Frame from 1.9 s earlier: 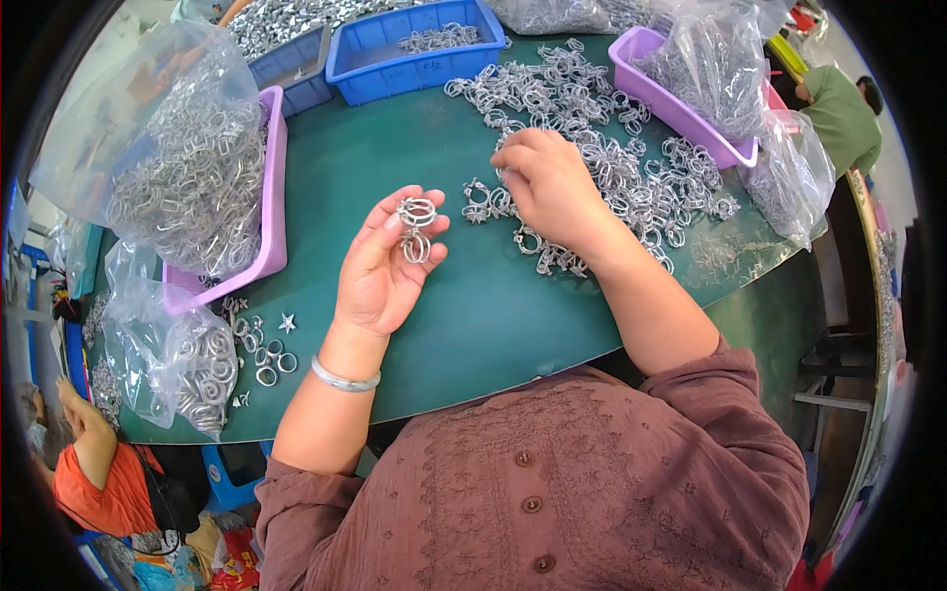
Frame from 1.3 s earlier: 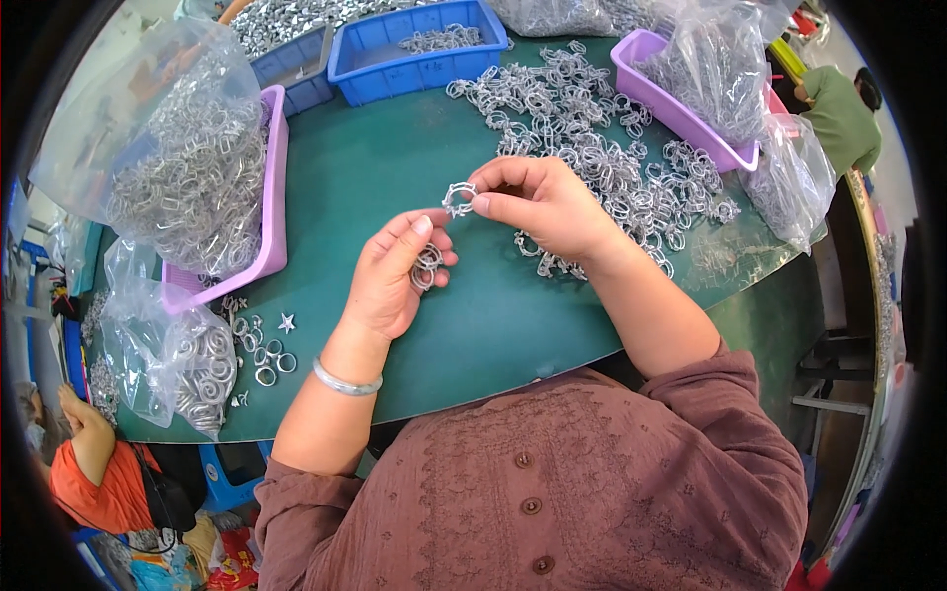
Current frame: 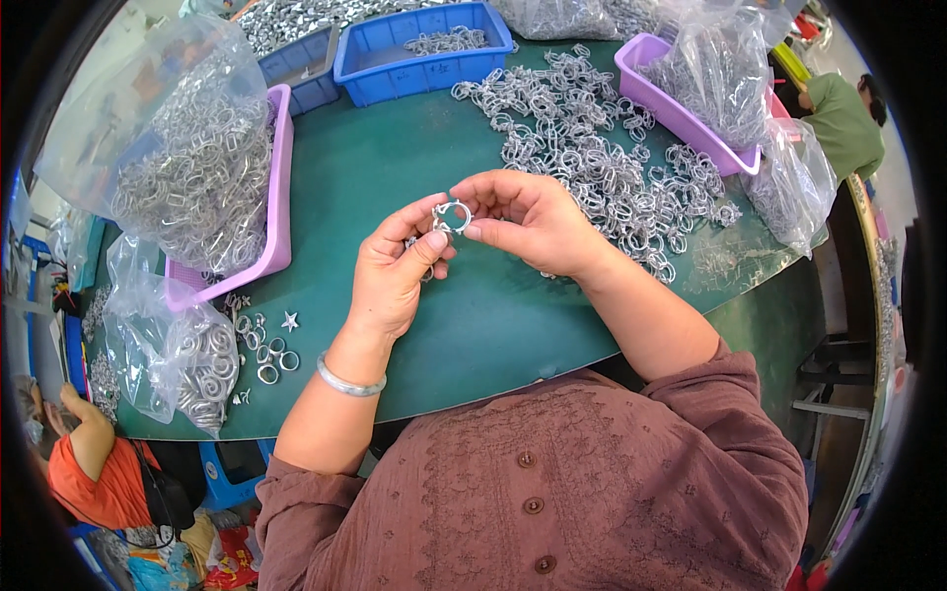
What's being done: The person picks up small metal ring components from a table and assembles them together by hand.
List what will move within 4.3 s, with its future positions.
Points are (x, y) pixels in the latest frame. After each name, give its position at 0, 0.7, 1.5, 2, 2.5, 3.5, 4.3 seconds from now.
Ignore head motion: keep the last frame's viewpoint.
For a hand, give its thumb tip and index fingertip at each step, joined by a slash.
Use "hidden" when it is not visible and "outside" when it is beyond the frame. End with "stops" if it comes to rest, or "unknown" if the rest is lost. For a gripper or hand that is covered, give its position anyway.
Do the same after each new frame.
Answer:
left hand: (443, 233)/(441, 198) (439, 229)/(443, 198) (433, 225)/(439, 223) (436, 227)/(444, 230) (437, 227)/(445, 233) (437, 231)/(445, 202) (427, 226)/(442, 198)
right hand: (471, 230)/(455, 198) (469, 230)/(456, 209) (470, 227)/(468, 205) (470, 235)/(468, 210) (467, 239)/(465, 215) (475, 227)/(468, 205) (470, 232)/(463, 205)

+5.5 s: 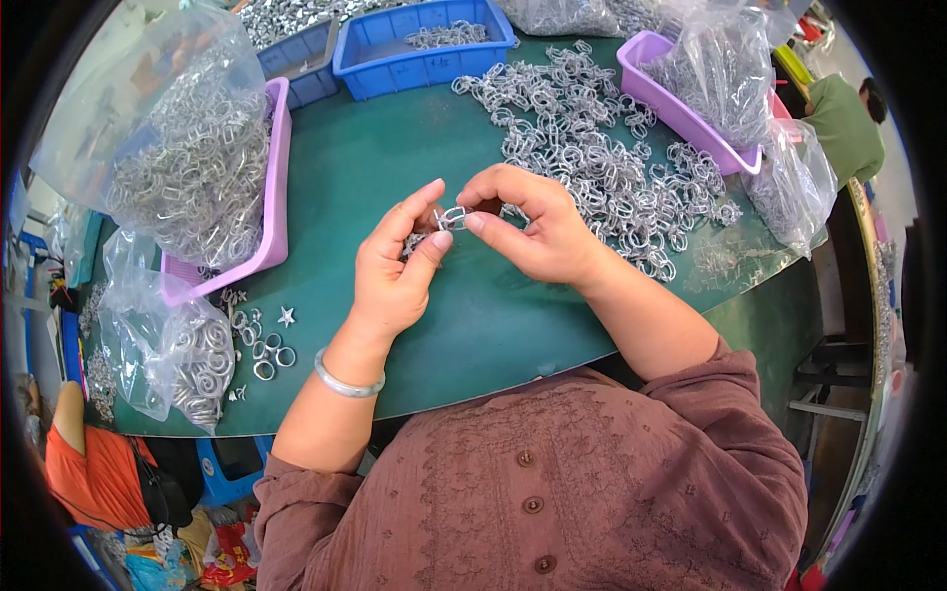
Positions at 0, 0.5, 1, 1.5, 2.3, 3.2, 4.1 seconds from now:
silver double-band ring: (451, 219) (450, 219) (473, 219) (696, 184) (753, 179) hidden hidden
left hand: (448, 238)/(442, 188) (443, 235)/(431, 184) (445, 231)/(428, 177) (426, 218)/(426, 189) (420, 214)/(422, 193) (421, 213)/(431, 201) unknown
right hand: (474, 220)/(473, 203) (475, 225)/(472, 209) (503, 234)/(502, 221) (695, 206)/(699, 187) (763, 188)/(765, 180) (681, 172)/(680, 150) (627, 186)/(611, 138)

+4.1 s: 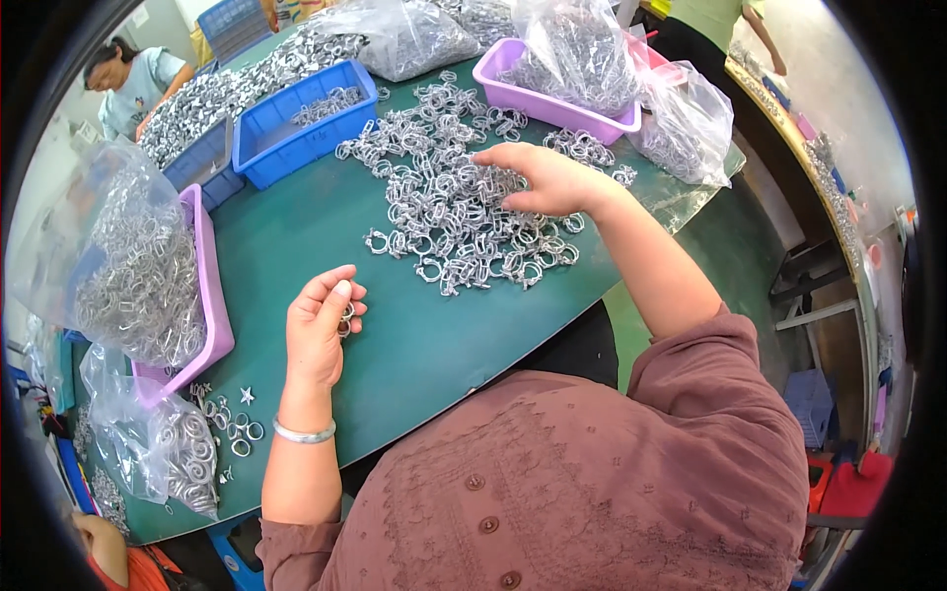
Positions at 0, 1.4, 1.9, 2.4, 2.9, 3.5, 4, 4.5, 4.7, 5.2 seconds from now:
bunch of silver metal rings: hidden (358, 319) (339, 316) (341, 316) (339, 315) (341, 316) (341, 316) (326, 304) stops
silver double-band ring: hidden (365, 262) (342, 269) (348, 271) stops
right hand: (506, 191)/(477, 154) (370, 282)/(341, 233) (363, 273)/(332, 238) (368, 271)/(343, 241) (368, 268)/(349, 242) (367, 266)/(358, 261) (369, 267)/(360, 253) stops

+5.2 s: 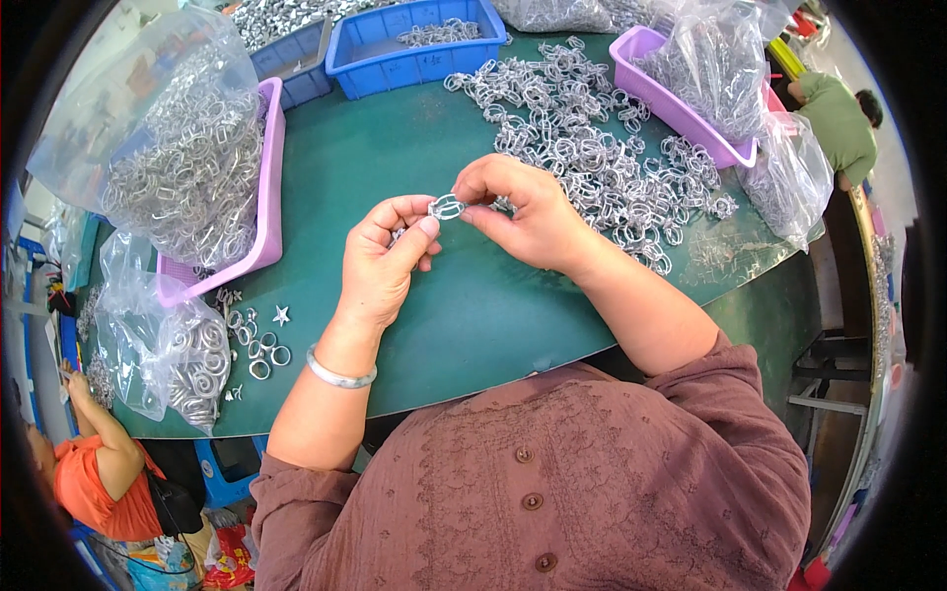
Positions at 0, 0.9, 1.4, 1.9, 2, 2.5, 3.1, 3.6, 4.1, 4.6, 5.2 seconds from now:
bunch of silver metal rings: (401, 238) (409, 253) (413, 262) (424, 261) stops
silver double-band ring: (447, 207) (446, 218) (690, 102) hidden hidden hidden hidden hidden hidden hidden hidden
silver double-band ring: hidden hidden hidden hidden hidden hidden (464, 196) (460, 211) stops
left hand: (431, 219)/(434, 204) (437, 218)/(442, 217) (416, 221)/(427, 210) (424, 218)/(433, 210) (421, 216)/(433, 211) (433, 224)/(445, 217) (435, 221)/(448, 212) (438, 224)/(448, 223) (429, 217)/(446, 220) (425, 211)/(446, 237) (434, 221)/(442, 224)
right hand: (473, 212)/(471, 196) (462, 227)/(460, 215) (702, 114)/(705, 104) (766, 118)/(767, 109) (706, 125)/(704, 109) (562, 169)/(555, 161) (481, 178)/(472, 182) (480, 192)/(462, 190) (476, 206)/(461, 198) (473, 214)/(458, 198) (474, 220)/(462, 204)

